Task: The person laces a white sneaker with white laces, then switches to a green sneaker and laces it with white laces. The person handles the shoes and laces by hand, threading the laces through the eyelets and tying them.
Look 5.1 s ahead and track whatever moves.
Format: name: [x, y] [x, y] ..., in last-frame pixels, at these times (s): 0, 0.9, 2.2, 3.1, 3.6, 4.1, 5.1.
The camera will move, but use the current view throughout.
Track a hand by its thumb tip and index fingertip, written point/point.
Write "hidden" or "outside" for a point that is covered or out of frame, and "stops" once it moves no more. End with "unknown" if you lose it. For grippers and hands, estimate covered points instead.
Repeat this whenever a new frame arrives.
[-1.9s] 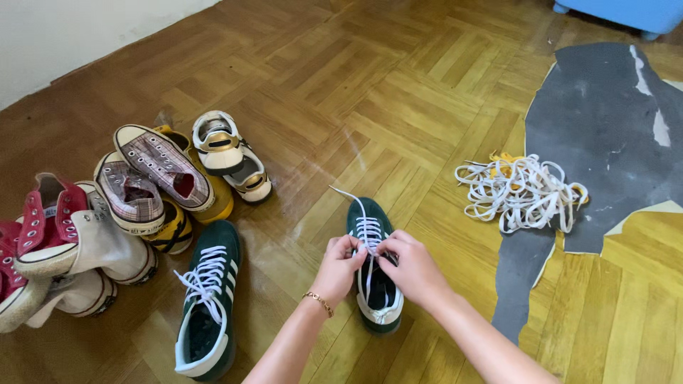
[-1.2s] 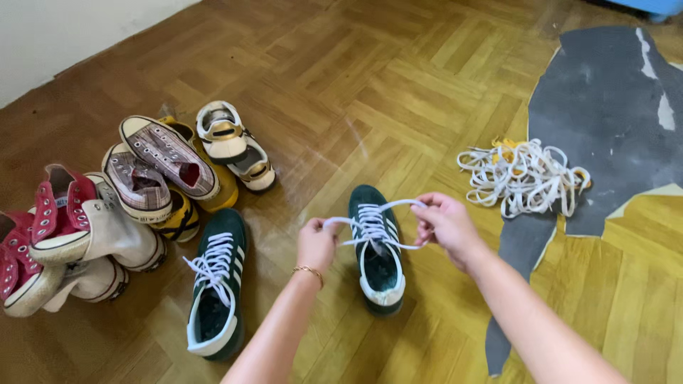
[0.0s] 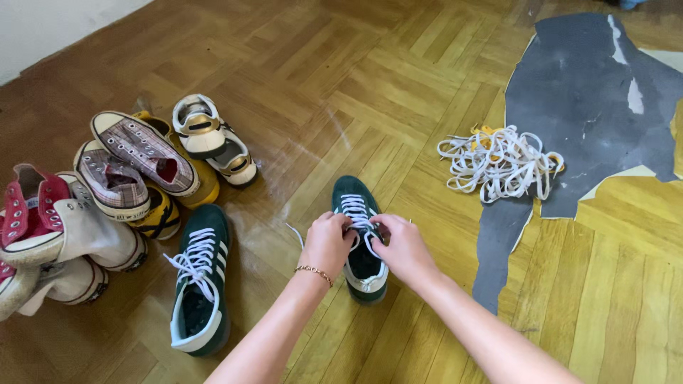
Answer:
left hand: [352, 234]/[349, 225] [347, 227]/[342, 224] [343, 223]/[337, 226] [328, 220]/[325, 200] [307, 228]/[309, 229] [323, 227]/[323, 228] [354, 230]/[340, 231]
right hand: [373, 242]/[372, 221] [370, 228]/[371, 225] [368, 239]/[368, 221] [371, 241]/[369, 224] [371, 239]/[369, 223] [372, 239]/[370, 223] [371, 216]/[368, 219]

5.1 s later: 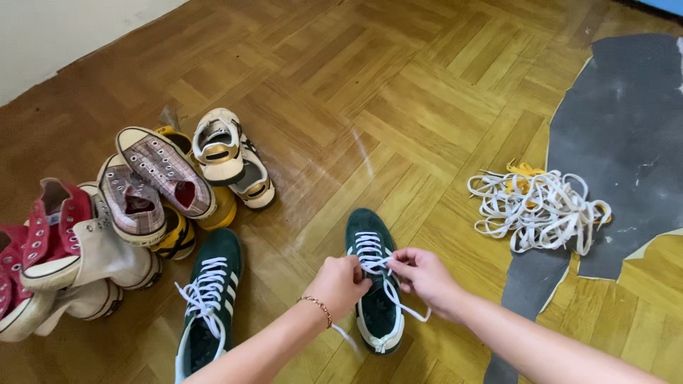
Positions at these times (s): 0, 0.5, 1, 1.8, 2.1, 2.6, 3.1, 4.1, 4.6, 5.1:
left hand: [371, 282]/[356, 281] [362, 281]/[351, 284] [363, 283]/[352, 284] [364, 285]/[350, 286] [361, 283]/[346, 284] [361, 284]/[345, 284] [362, 284]/[346, 285] [352, 275]/[349, 268] [350, 272]/[346, 274] [363, 258]/[362, 255]
right hand: [390, 263]/[387, 265] [393, 254]/[393, 263] [397, 245]/[393, 249] [398, 277]/[398, 272] [397, 278]/[388, 266] [402, 274]/[391, 264] [394, 277]/[386, 266] [384, 271]/[390, 267] [390, 288]/[405, 291] [388, 281]/[394, 268]

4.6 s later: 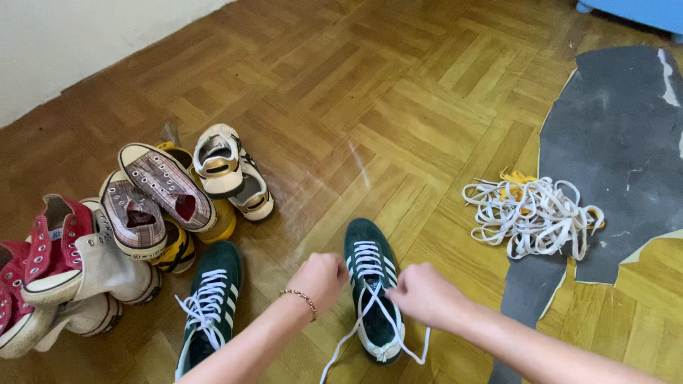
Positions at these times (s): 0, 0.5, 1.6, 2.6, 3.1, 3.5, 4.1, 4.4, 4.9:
green sneaker with white stripes: [372, 290] [370, 285] [370, 274] stops
white shoelace: [371, 279] [369, 271] [368, 260] [365, 259] [367, 261] [366, 257] stops
left hand: [346, 279]/[342, 281] [359, 265]/[358, 262] [349, 257]/[343, 259] [349, 259]/[346, 260] [343, 266]/[348, 265] [346, 267]/[354, 260] [351, 263]/[357, 255] [330, 257]/[333, 256] [340, 256]/[342, 256]
right hand: [386, 293]/[401, 296] [384, 287]/[389, 274] [385, 273]/[394, 266] [382, 276]/[387, 266] [384, 277]/[389, 268] [383, 277]/[389, 268] stops

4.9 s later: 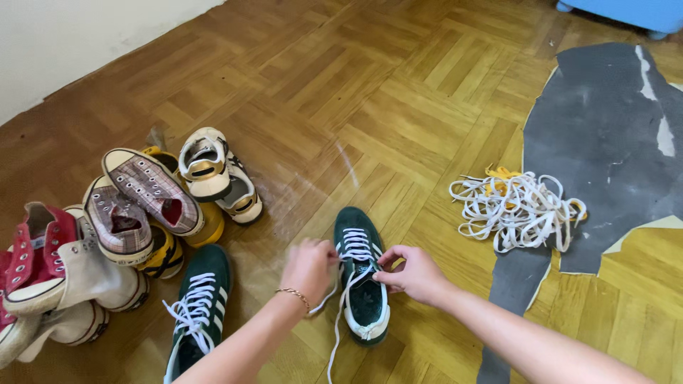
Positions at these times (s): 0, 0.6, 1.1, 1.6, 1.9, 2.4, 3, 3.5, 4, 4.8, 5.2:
left hand: [333, 259]/[334, 260] [363, 264]/[365, 262] [358, 253]/[370, 243] [343, 244]/[347, 237] [365, 256]/[367, 256] [358, 275]/[340, 271] [357, 270]/[342, 271] [356, 270]/[342, 271] [356, 269]/[341, 270] [354, 269]/[338, 269] [340, 271]/[333, 270]
right hand: [376, 276]/[379, 266] [373, 281]/[385, 277] [373, 281]/[381, 271] [374, 280]/[382, 271] [373, 279]/[382, 272] [390, 243]/[385, 246] [379, 261]/[384, 260] [385, 255]/[387, 254] [386, 252]/[388, 251] [427, 270]/[428, 268] [405, 293]/[405, 271]

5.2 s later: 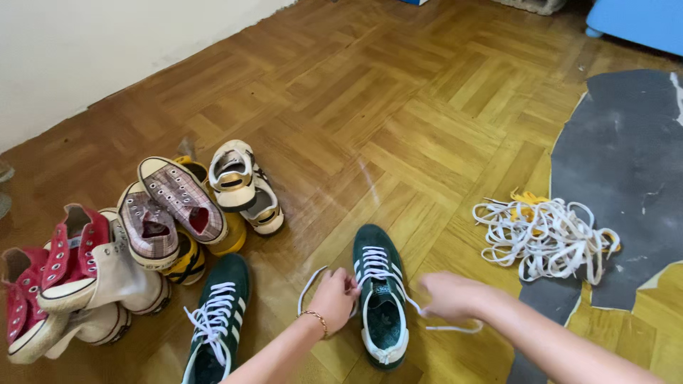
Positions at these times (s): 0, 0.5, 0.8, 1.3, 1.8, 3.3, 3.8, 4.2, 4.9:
left hand: [358, 288]/[352, 286] [372, 304]/[370, 309] [373, 296]/[374, 289] [353, 289]/[361, 289] [363, 297]/[366, 293] [367, 271]/[363, 268] [359, 272]/[353, 265] [349, 269]/[342, 266] [354, 273]/[359, 269]
right hand: [424, 315]/[425, 293] [385, 288]/[391, 289] [385, 294]/[386, 310] [390, 316]/[378, 299] [426, 241]/[427, 240] [388, 293]/[391, 277] stops

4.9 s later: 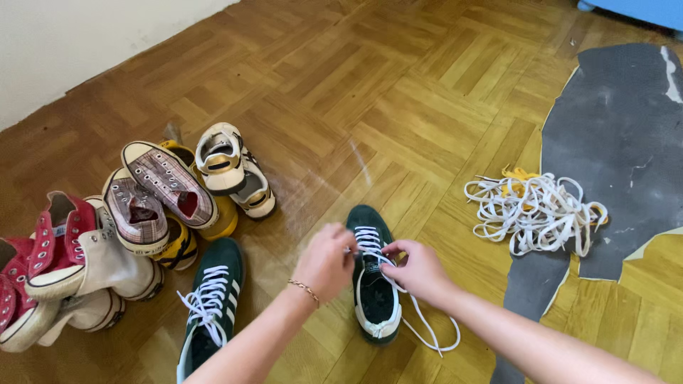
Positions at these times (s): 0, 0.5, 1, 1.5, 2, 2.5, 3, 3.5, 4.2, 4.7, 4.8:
left hand: [345, 251]/[350, 246] [336, 246]/[335, 246] [353, 250]/[352, 250] [356, 255]/[360, 252] [341, 257]/[344, 246] [344, 255]/[343, 249] [341, 252]/[337, 251] [333, 250]/[319, 251] [369, 270]/[352, 257] [351, 275]/[338, 267] [351, 275]/[337, 267]
right hand: [381, 267]/[383, 252] [382, 266]/[383, 255] [382, 266]/[384, 255] [382, 267]/[385, 254] [381, 265]/[384, 255] [381, 266]/[386, 256] [381, 268]/[387, 258] [380, 269]/[387, 258] [380, 253]/[382, 250] [382, 234]/[380, 239] [383, 237]/[382, 238]

